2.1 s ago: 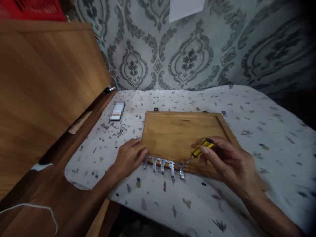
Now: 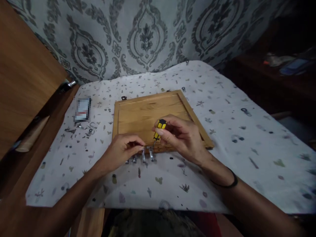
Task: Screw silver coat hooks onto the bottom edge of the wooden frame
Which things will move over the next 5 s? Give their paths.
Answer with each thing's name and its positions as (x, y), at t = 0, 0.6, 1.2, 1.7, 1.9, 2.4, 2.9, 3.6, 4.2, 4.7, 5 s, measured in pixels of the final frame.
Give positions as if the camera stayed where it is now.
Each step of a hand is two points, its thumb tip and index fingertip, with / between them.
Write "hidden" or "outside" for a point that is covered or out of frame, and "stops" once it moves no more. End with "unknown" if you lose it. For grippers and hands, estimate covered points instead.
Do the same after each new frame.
yellow and black screwdriver: (158, 133) (163, 129) (164, 128) (164, 129) (164, 129) (164, 128) (164, 128) (164, 127) (164, 129) (164, 129) (164, 131)
small screw: (146, 145) (153, 148) hidden hidden hidden hidden hidden hidden hidden hidden (166, 148)
left hand: (142, 147)/(145, 148) (150, 147)/(153, 149) (151, 147)/(152, 152) (152, 148)/(153, 152) (154, 148)/(153, 153) (152, 148)/(152, 152) (154, 148)/(152, 153) (156, 149)/(154, 153) (153, 150)/(155, 152) (150, 147)/(154, 149) (153, 156)/(154, 152)
right hand: (152, 131)/(156, 130) (156, 127)/(163, 133) (159, 127)/(163, 132) (158, 128)/(163, 131) (158, 128)/(163, 131) (158, 129)/(161, 131) (158, 128)/(160, 131) (159, 128)/(160, 131) (159, 128)/(162, 132) stops

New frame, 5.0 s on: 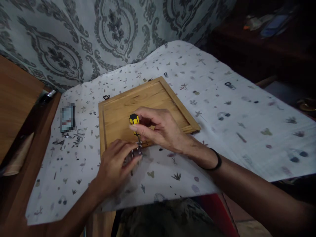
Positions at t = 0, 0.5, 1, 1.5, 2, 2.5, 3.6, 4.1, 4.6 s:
left hand: (138, 152)/(139, 148) (143, 155)/(141, 148) (144, 154)/(142, 147) (142, 156)/(140, 150) (141, 157)/(142, 152) (142, 156)/(142, 154) (140, 154)/(142, 153) stops

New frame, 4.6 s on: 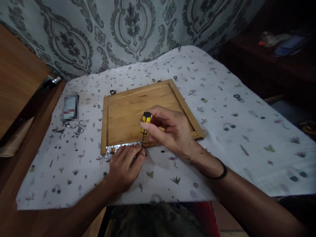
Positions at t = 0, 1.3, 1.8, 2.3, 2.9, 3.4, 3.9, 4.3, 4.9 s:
yellow and black screwdriver: (145, 125) (146, 127) (148, 127) (148, 128) (150, 129) (150, 130) (149, 130) (147, 129) (134, 132)
small screw: (142, 144) (144, 145) (147, 145) (148, 145) (147, 145) (147, 146) (147, 145) (148, 145) hidden
right hand: (137, 124)/(145, 128) (137, 130)/(145, 129) (138, 129)/(141, 121) (141, 123)/(139, 118) (141, 124)/(145, 118) (145, 123)/(145, 118) (144, 123)/(142, 120) (145, 124)/(134, 118) (124, 132)/(122, 126)

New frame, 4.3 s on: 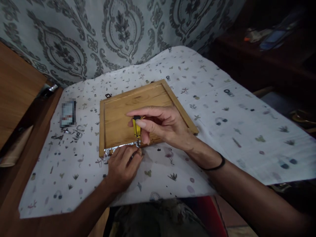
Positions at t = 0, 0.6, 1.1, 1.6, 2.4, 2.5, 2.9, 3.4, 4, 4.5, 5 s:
yellow and black screwdriver: (137, 128) (125, 132) (124, 132) (125, 130) (128, 128) (129, 130) (128, 135) (129, 136) (131, 134) (133, 137) (137, 145)
small screw: (138, 144) hidden hidden hidden hidden hidden (138, 154) (135, 152) hidden hidden hidden
left hand: (139, 152)/(141, 153) (139, 152)/(140, 153) (138, 152)/(140, 154) (139, 152)/(140, 153) (128, 124)/(127, 122) (127, 124)/(126, 122) (125, 125)/(125, 124) (128, 127)/(129, 124) (136, 129)/(138, 126) (131, 126)/(138, 127) (141, 107)/(139, 117)
right hand: (134, 124)/(125, 119) (115, 133)/(115, 128) (112, 133)/(117, 127) (109, 134)/(125, 124) (122, 136)/(130, 132) (129, 140)/(135, 138) (137, 158)/(140, 157) (138, 155)/(138, 159) (137, 156)/(140, 162) stops

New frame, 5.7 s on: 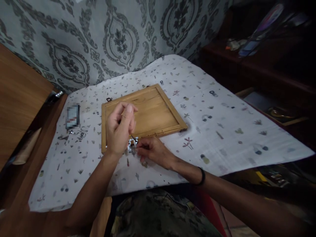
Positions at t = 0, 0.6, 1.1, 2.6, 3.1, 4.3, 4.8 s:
yellow and black screwdriver: (131, 134) (123, 123) hidden (129, 135) (130, 134) (129, 134) (124, 130)
left hand: (135, 102)/(135, 112) (137, 104)/(138, 114) (135, 109)/(137, 112) (130, 102)/(133, 110) (134, 101)/(137, 113) (128, 99)/(130, 113) (118, 97)/(126, 113)

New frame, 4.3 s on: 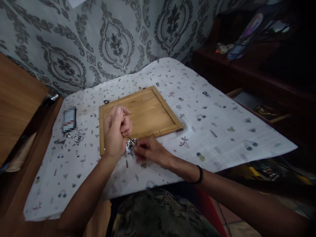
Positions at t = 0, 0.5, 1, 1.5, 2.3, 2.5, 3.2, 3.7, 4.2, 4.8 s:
left hand: (126, 102)/(128, 116) (116, 100)/(124, 115) (125, 103)/(129, 116) (130, 105)/(129, 119) (130, 109)/(130, 116) (129, 106)/(130, 116) (128, 107)/(130, 119) (128, 107)/(130, 120) (125, 109)/(129, 119) (128, 106)/(132, 116)

